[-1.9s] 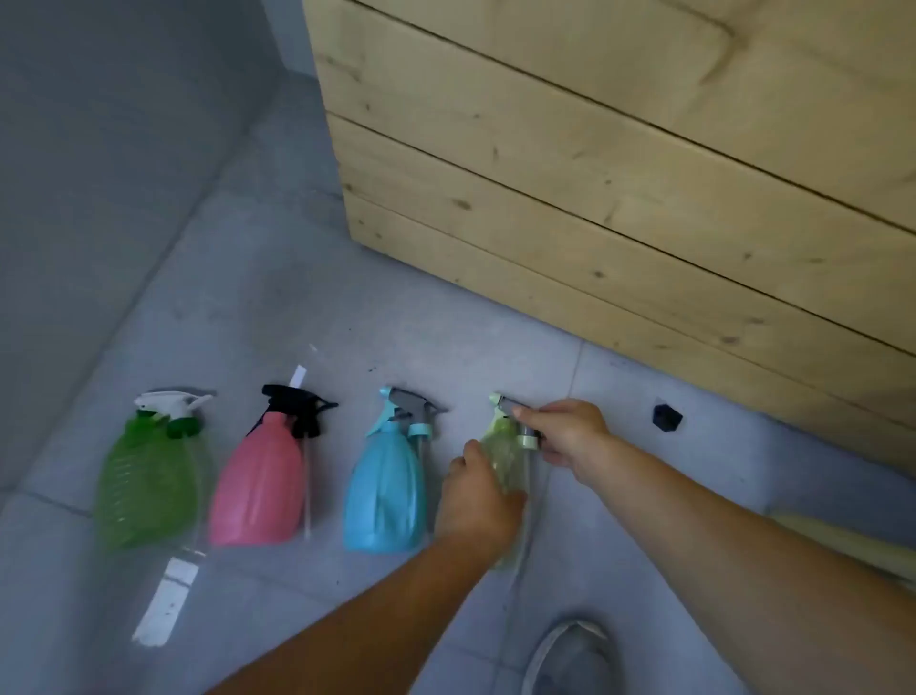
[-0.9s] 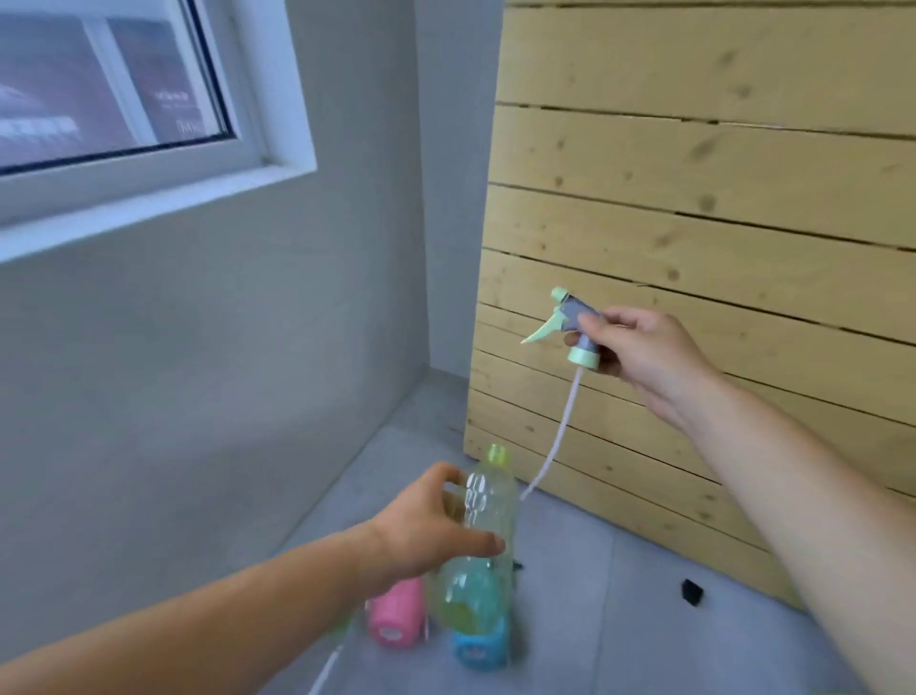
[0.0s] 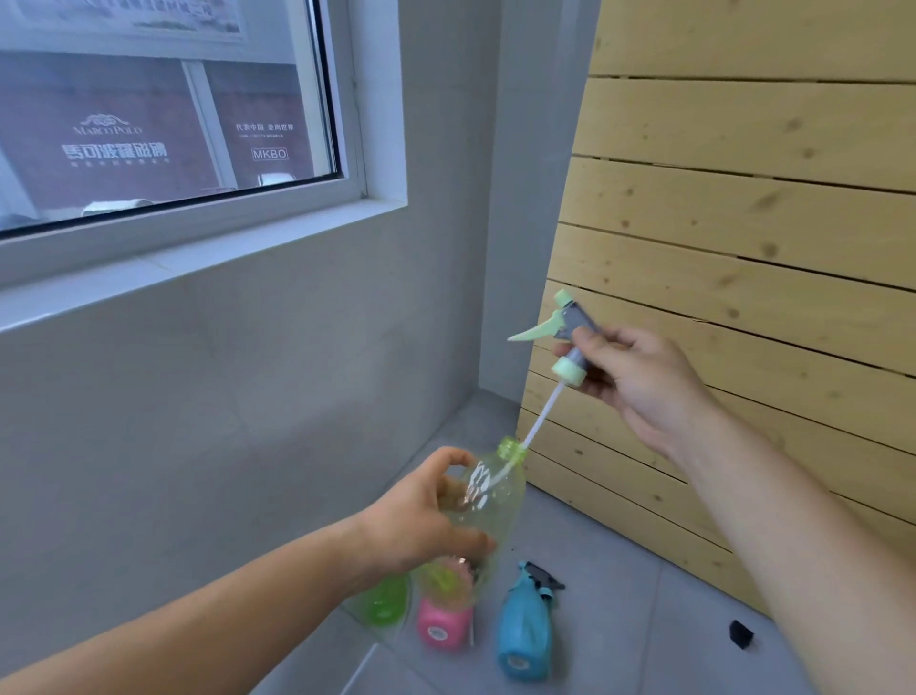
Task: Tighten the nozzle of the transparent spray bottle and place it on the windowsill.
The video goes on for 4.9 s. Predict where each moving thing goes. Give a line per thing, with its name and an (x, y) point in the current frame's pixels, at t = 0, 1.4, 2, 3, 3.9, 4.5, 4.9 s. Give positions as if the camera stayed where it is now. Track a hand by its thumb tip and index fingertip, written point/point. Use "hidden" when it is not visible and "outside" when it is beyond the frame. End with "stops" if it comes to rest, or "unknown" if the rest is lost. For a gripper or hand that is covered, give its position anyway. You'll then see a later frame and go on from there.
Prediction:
transparent yellow-green bottle: (478, 523) (490, 528) (497, 517) (466, 474) (321, 162) (300, 158) (300, 160)
gray and pale green spray nozzle: (571, 325) (533, 390) (524, 382) (483, 349) (302, 31) (266, 51) (266, 52)
left hand: (488, 547)/(484, 475) (517, 531)/(509, 467) (522, 521)/(512, 460) (494, 475)/(476, 445) (331, 163)/(298, 139) (307, 155)/(275, 143) (303, 157)/(257, 145)
right hand: (577, 334)/(565, 338) (503, 422)/(509, 413) (514, 420)/(511, 395) (498, 390)/(490, 390) (335, 134)/(342, 128) (322, 147)/(328, 138) (324, 154)/(342, 145)

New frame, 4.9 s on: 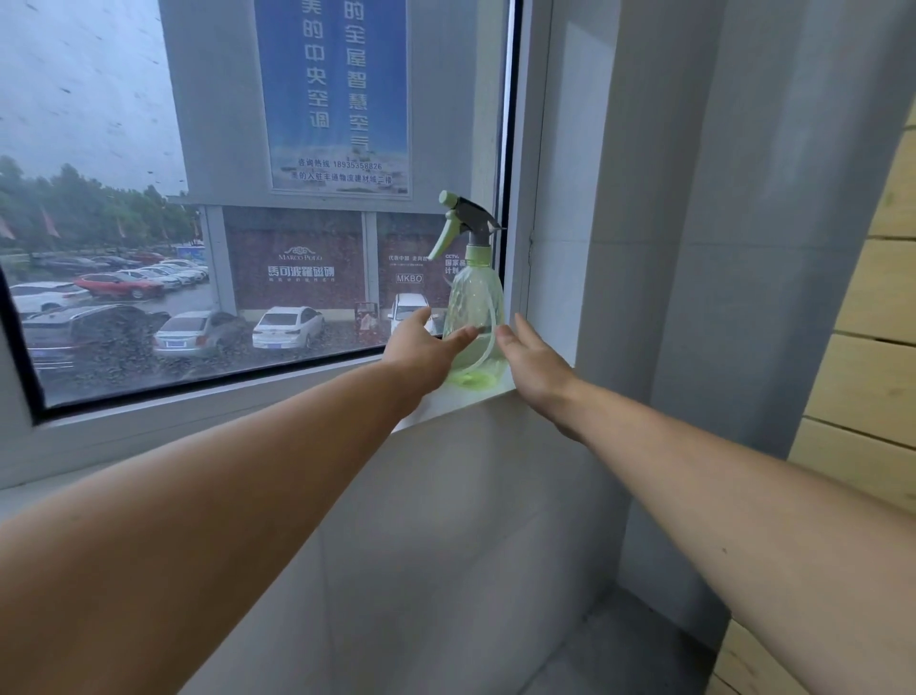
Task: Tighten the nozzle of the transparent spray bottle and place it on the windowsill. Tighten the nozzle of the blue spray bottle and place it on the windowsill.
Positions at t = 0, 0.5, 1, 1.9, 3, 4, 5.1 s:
left hand: (476, 320)/(427, 302) (609, 517)/(561, 493) outside outside outside outside outside
right hand: (503, 320)/(518, 306) (699, 594)/(682, 611) outside outside outside outside outside

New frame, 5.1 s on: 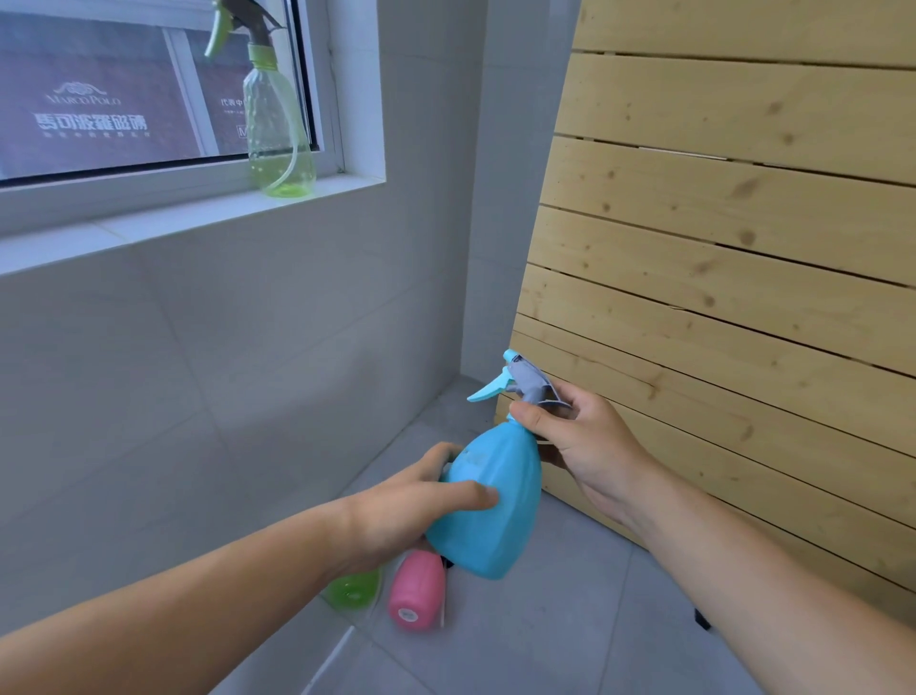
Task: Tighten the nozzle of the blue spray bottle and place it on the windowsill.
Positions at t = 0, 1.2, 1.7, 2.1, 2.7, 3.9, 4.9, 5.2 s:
blue bottle: (490, 500) (495, 506) (481, 497) (493, 494) (479, 461) (185, 149) (192, 155) (192, 155)
gray and blue spray nozzle: (524, 380) (509, 376) (511, 365) (519, 351) (485, 326) (121, 4) (130, 25) (130, 25)
left hand: (498, 505)/(487, 473) (510, 487)/(488, 465) (504, 476)/(500, 461) (499, 456)/(517, 465) (484, 417)/(490, 427) (160, 133)/(159, 124) (148, 127)/(114, 124) (172, 149)/(141, 165)
right hand: (512, 406)/(509, 391) (511, 399)/(501, 392) (514, 394)/(504, 390) (525, 381)/(515, 375) (513, 390)/(508, 371) (191, 113)/(176, 100) (212, 115)/(233, 102) (255, 160)/(261, 150)

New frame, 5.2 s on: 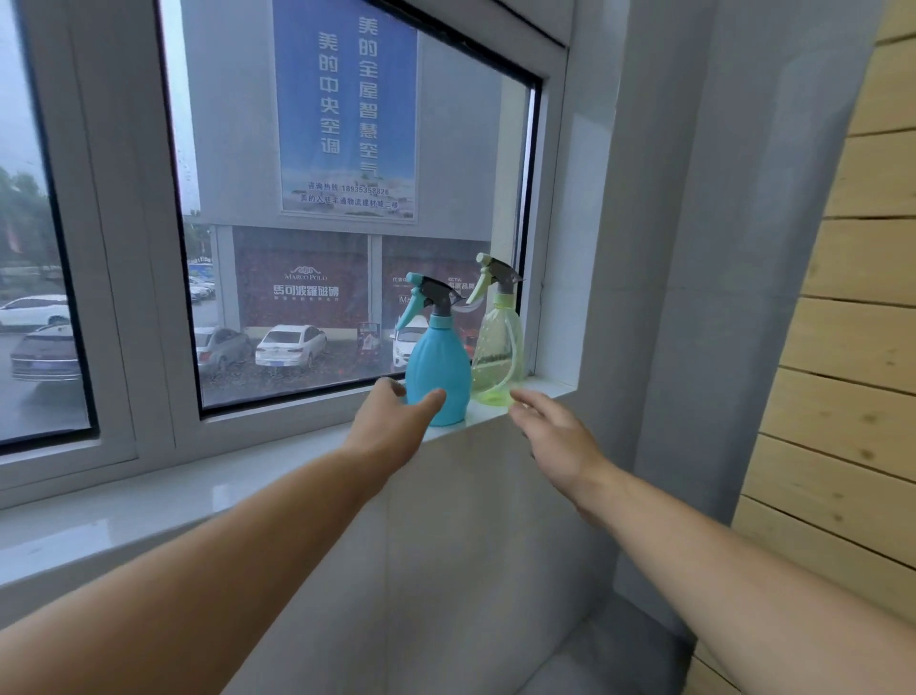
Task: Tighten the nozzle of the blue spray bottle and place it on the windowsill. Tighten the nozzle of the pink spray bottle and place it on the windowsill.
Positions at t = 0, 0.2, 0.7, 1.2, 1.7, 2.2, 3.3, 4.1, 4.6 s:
black spray nozzle: outside outside outside outside outside outside outside (840, 680) (850, 689)
left hand: (446, 387)/(409, 389) (492, 418)/(458, 420) outside outside outside outside outside outside outside
right hand: (512, 401)/(509, 385) (563, 457)/(555, 441) outside outside outside outside outside outside/(812, 690) outside

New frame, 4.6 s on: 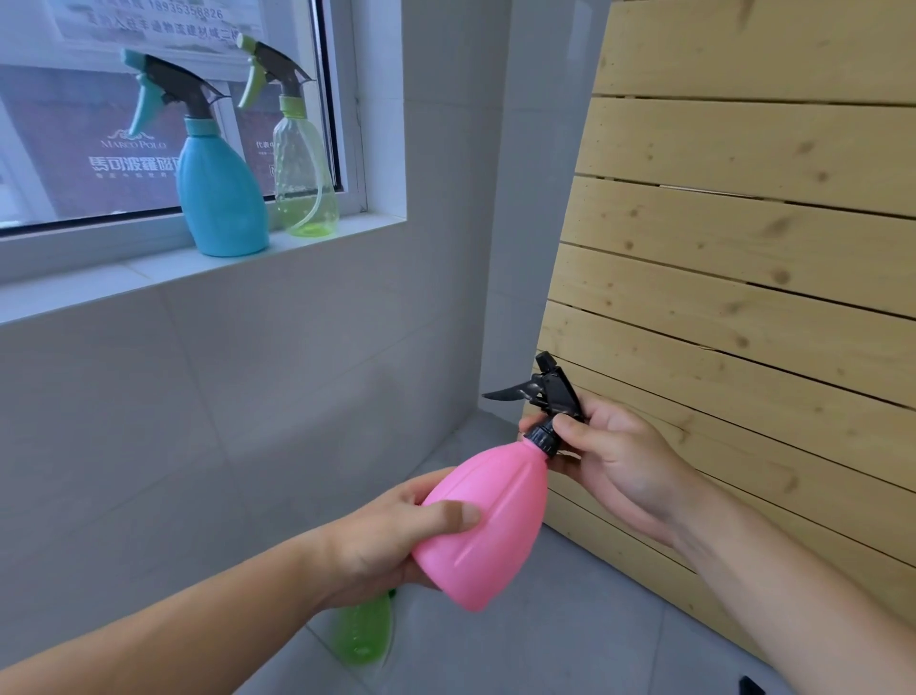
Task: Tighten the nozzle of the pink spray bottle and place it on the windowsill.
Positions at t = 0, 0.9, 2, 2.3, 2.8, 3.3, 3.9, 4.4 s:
pink bottle: (484, 523) (502, 526) (495, 518) (494, 523) (503, 512) (373, 390) (65, 204) (73, 216)
black spray nozzle: (551, 394) (535, 402) (532, 387) (525, 383) (536, 379) (346, 247) outside outside
left hand: (485, 521)/(507, 482) (514, 542)/(496, 499) (508, 510)/(507, 492) (502, 496)/(513, 499) (524, 496)/(501, 475) (359, 370)/(366, 353) (28, 191)/(34, 183) (44, 211)/(33, 186)
right hand: (553, 419)/(526, 414) (526, 429)/(524, 425) (534, 410)/(522, 407) (529, 410)/(518, 398) (538, 404)/(529, 397) (401, 406)/(405, 349) (61, 202)/(90, 147) (70, 214)/(98, 167)

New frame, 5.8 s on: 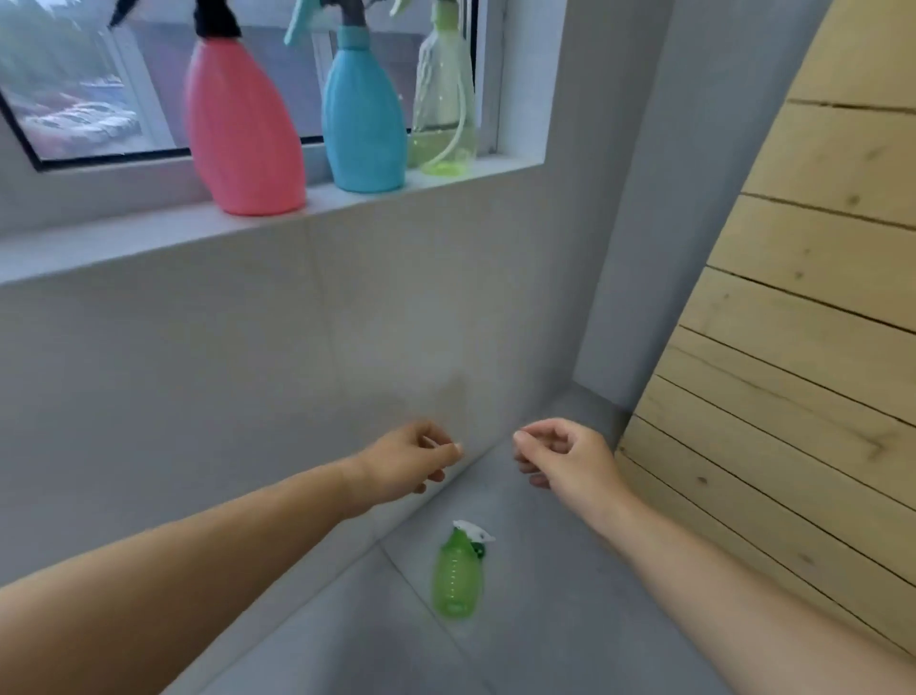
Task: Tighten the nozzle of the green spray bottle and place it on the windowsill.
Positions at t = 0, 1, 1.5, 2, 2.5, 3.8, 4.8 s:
green ribbed bottle: (457, 576) (455, 577) (497, 551) (597, 503) (600, 534) (674, 567) (667, 576)
white and green spray nozzle: (474, 535) (473, 528) (522, 496) (670, 407) outside (745, 395) (734, 402)
left hand: (462, 448)/(452, 455) (470, 559)/(450, 571) (516, 546)/(496, 536) (619, 524)/(588, 481) (622, 562)/(585, 484) (690, 576)/(680, 521) (685, 579)/(677, 516)
right hand: (517, 441)/(519, 444) (467, 533)/(478, 538) (527, 497)/(528, 499) (657, 419)/(642, 407) (909, 317)/(890, 291) (708, 443)/(699, 402) (686, 440)/(671, 421)

